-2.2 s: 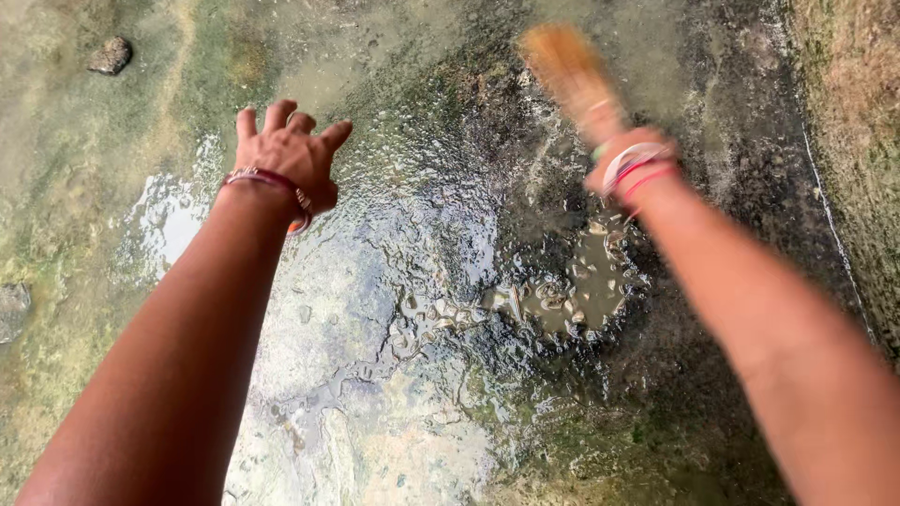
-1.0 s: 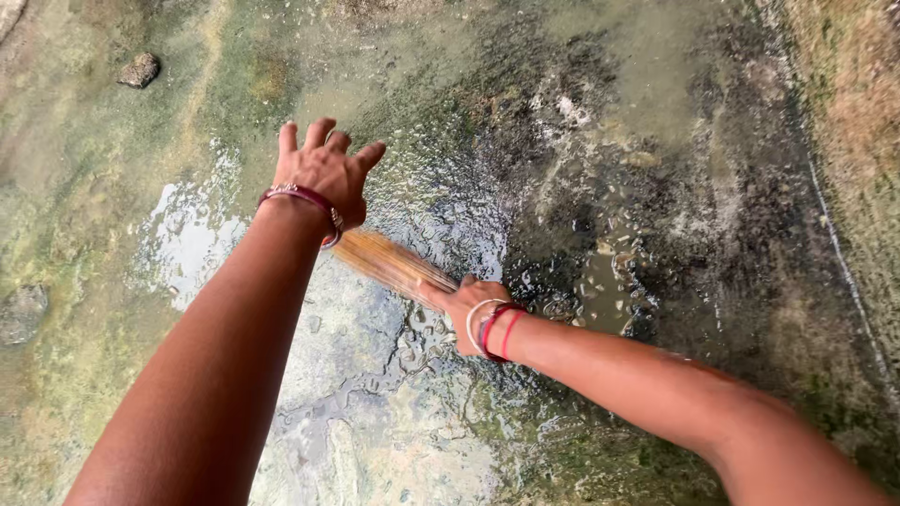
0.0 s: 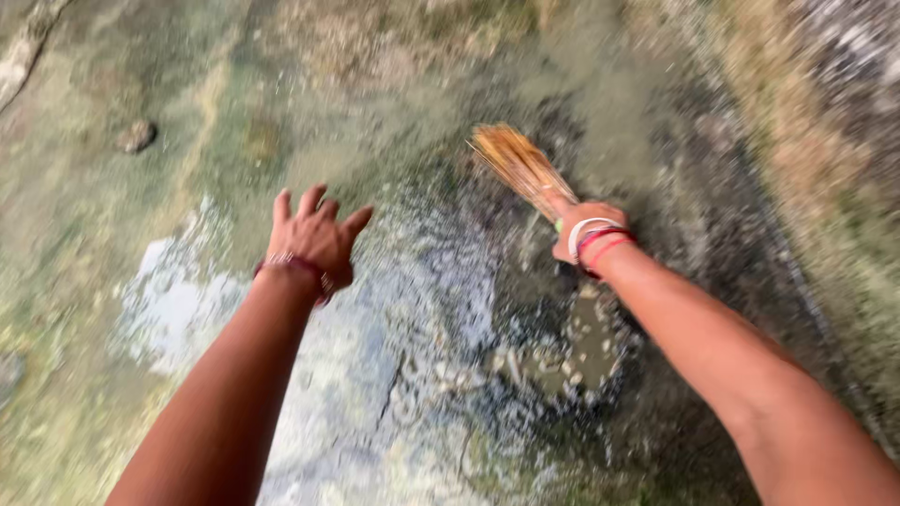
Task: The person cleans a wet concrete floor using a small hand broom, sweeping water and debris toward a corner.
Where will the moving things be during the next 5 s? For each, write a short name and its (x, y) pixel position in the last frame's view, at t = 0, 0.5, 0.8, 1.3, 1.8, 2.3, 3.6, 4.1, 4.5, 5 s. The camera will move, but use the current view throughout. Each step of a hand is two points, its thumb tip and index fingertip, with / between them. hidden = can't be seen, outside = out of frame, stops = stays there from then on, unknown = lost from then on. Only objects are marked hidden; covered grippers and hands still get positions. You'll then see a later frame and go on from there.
small stick hand broom: (541, 190) (509, 150) (407, 220) (511, 151) (540, 162) (461, 254) (443, 211) (651, 176) (694, 218) (486, 268)
left hand: (334, 251)/(370, 201) (330, 259)/(363, 215) (335, 258)/(363, 214) (317, 271)/(346, 222) (338, 244)/(372, 195) (339, 238)/(371, 189) (358, 225)/(391, 175) (337, 252)/(372, 202) (378, 247)/(410, 201) (387, 254)/(415, 209)
right hand: (562, 251)/(561, 203) (508, 234)/(528, 181) (410, 325)/(403, 263) (521, 195)/(497, 135) (544, 226)/(551, 207) (505, 301)/(500, 275) (468, 278)/(480, 261) (652, 245)/(665, 228) (697, 301)/(712, 233) (516, 320)/(513, 270)

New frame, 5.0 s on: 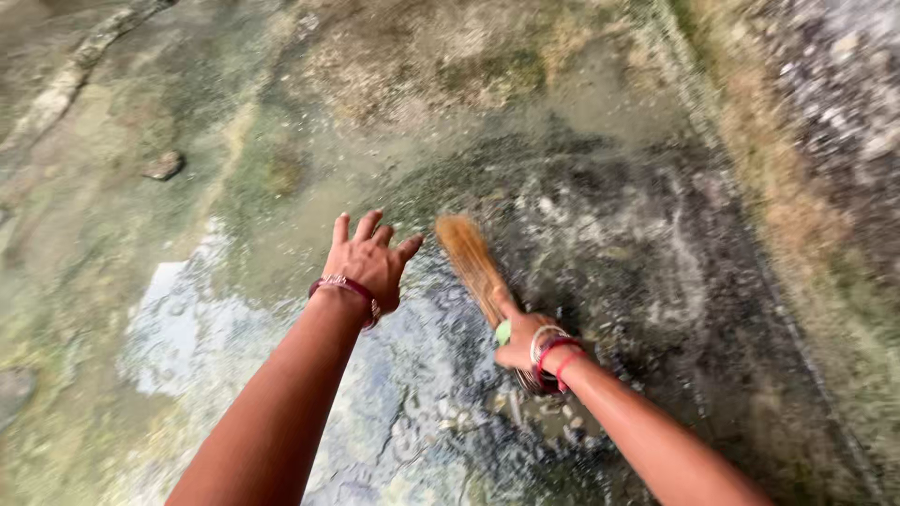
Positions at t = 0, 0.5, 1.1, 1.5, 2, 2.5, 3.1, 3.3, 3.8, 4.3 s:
small stick hand broom: (487, 292) (524, 210) (451, 267) (346, 428) (447, 329) (562, 282) (775, 404) (725, 360) (614, 373) (653, 308)
left hand: (387, 280)/(417, 235) (292, 312)/(332, 258) (213, 401)/(238, 325) (275, 414)/(281, 347) (380, 358)/(385, 296) (447, 315)/(465, 264) (627, 356)/(633, 291) (691, 378)/(649, 368) (567, 407)/(601, 342) (618, 329)/(648, 289)
right hand: (514, 348)/(514, 295) (509, 279)/(525, 263) (461, 328)/(475, 305) (395, 479)/(375, 427) (450, 408)/(461, 341) (573, 360)/(593, 317) (706, 452)/(808, 395) (661, 384)/(709, 365) (733, 364)/(749, 307) (800, 324)/(788, 280)

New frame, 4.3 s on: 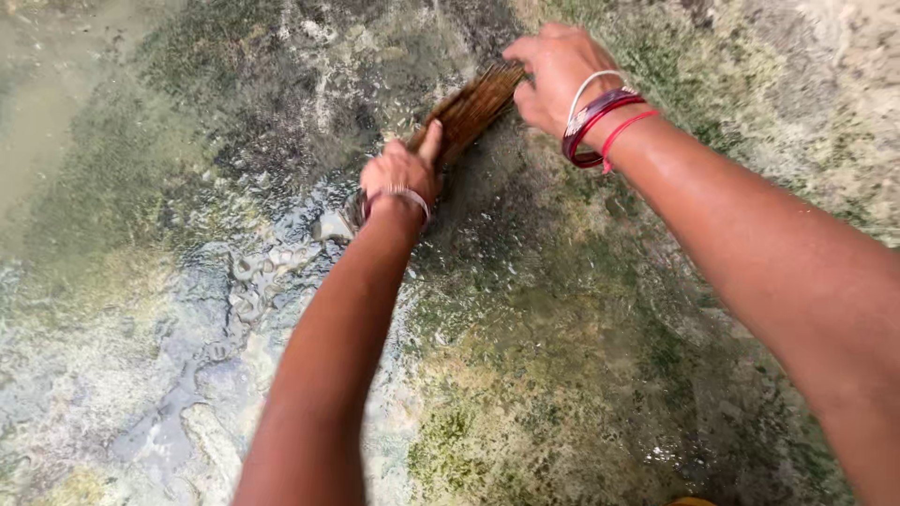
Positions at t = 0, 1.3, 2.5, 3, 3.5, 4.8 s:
small stick hand broom: (443, 138) (487, 98) (478, 133) (361, 248) (367, 287) (374, 213)
left hand: (423, 167)/(434, 124) (378, 147)/(367, 109) (228, 264)/(217, 213) (176, 280)/(178, 237) (169, 286)/(161, 244) (176, 292)/(173, 256)
right hand: (526, 89)/(509, 57) (482, 164)/(507, 104) (459, 226)/(471, 139) (405, 321)/(390, 239) (362, 366)/(382, 271) (426, 241)/(381, 217)

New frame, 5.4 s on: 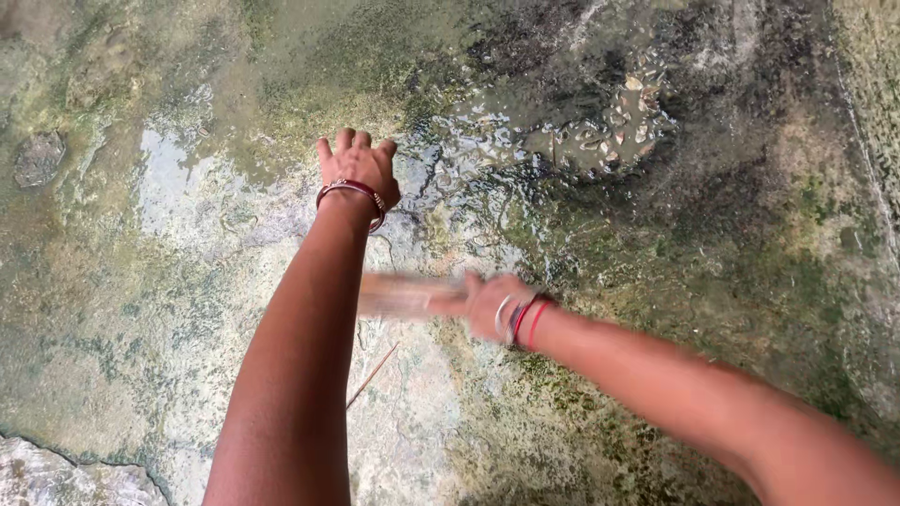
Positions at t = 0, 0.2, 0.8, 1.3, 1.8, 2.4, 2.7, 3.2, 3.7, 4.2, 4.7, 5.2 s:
small stick hand broom: (415, 297) (516, 174) (398, 314) (534, 150) (635, 183) (576, 196) (600, 170) (496, 243) (644, 216) (476, 192) (485, 183) (661, 122)
left hand: (378, 178)/(385, 150) (347, 187)/(350, 159) (361, 161)/(371, 137) (345, 177)/(358, 147) (427, 149)/(436, 123) (416, 155)/(427, 122) (401, 150)/(402, 126) (374, 156)/(377, 127) (373, 159)/(374, 128) (365, 140)/(366, 106) (356, 161)/(364, 132) (365, 172)/(371, 136)
right hand: (483, 301)/(432, 298) (560, 212)/(523, 171) (418, 315)/(418, 284) (562, 189)/(542, 147) (682, 236)/(655, 191) (559, 251)/(583, 225) (570, 248)/(617, 170) (512, 323)/(524, 235) (654, 289)/(648, 204) (475, 265)/(498, 180) (489, 247)/(496, 177) (661, 198)/(661, 126)

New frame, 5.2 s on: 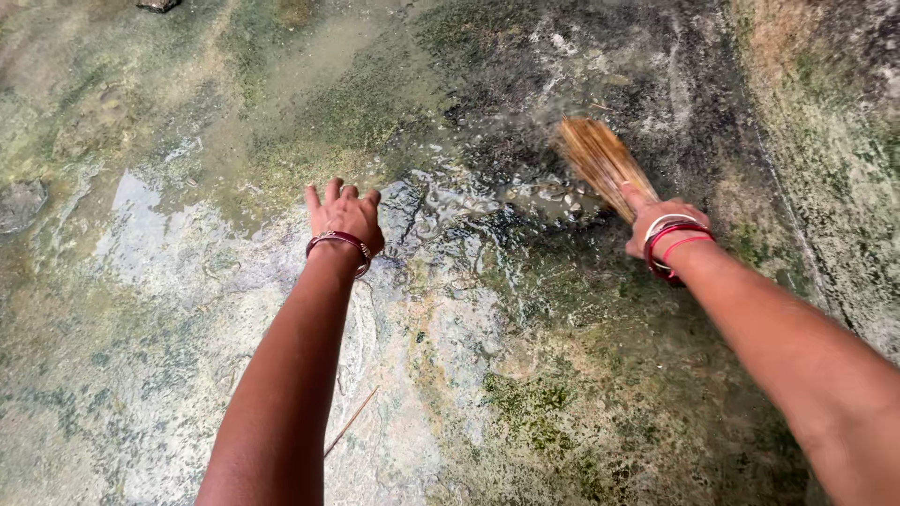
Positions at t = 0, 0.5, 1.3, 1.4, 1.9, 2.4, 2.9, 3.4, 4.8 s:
small stick hand broom: (622, 186) (561, 251) (767, 265) (666, 286) (709, 297) (753, 270) (728, 155) (710, 186) (656, 132)
left hand: (367, 222)/(373, 191) (393, 198)/(400, 175) (494, 181)/(512, 149) (498, 174)/(516, 143) (521, 175)/(535, 141) (549, 167)/(565, 132) (509, 168)/(523, 135) (490, 183)/(505, 156) (335, 204)/(345, 177)
right hand: (627, 249)/(622, 189) (613, 310)/(569, 258) (735, 355)/(757, 289) (668, 373)/(676, 311) (698, 373)/(712, 297) (732, 354)/(750, 272) (670, 223)/(708, 153) (730, 272)/(706, 203) (600, 167)/(635, 128)

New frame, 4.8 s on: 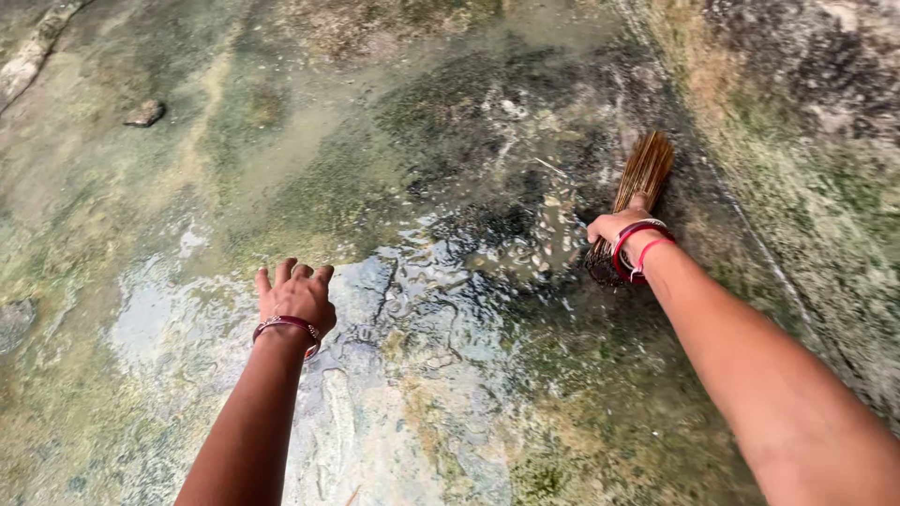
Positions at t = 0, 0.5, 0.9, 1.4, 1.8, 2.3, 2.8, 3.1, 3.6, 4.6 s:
small stick hand broom: (633, 200) (401, 322) (516, 228) (483, 240) (444, 270) (442, 303) (489, 331) (458, 438) (575, 396) (450, 266)
left hand: (321, 299)/(332, 270) (325, 304)/(337, 278) (293, 316)/(300, 287) (326, 295)/(338, 262) (316, 300)/(325, 264) (283, 327)/(295, 289) (270, 340)/(281, 301) (289, 327)/(298, 287) (333, 315)/(341, 276) (287, 339)/(301, 305)
right hand: (582, 238)/(613, 196) (454, 357)/(424, 312) (508, 276)/(518, 238) (507, 295)/(518, 256) (468, 325)/(466, 294) (489, 329)/(447, 311) (542, 399)/(489, 342) (564, 492)/(482, 446) (607, 492)/(588, 409) (462, 320)/(455, 260)

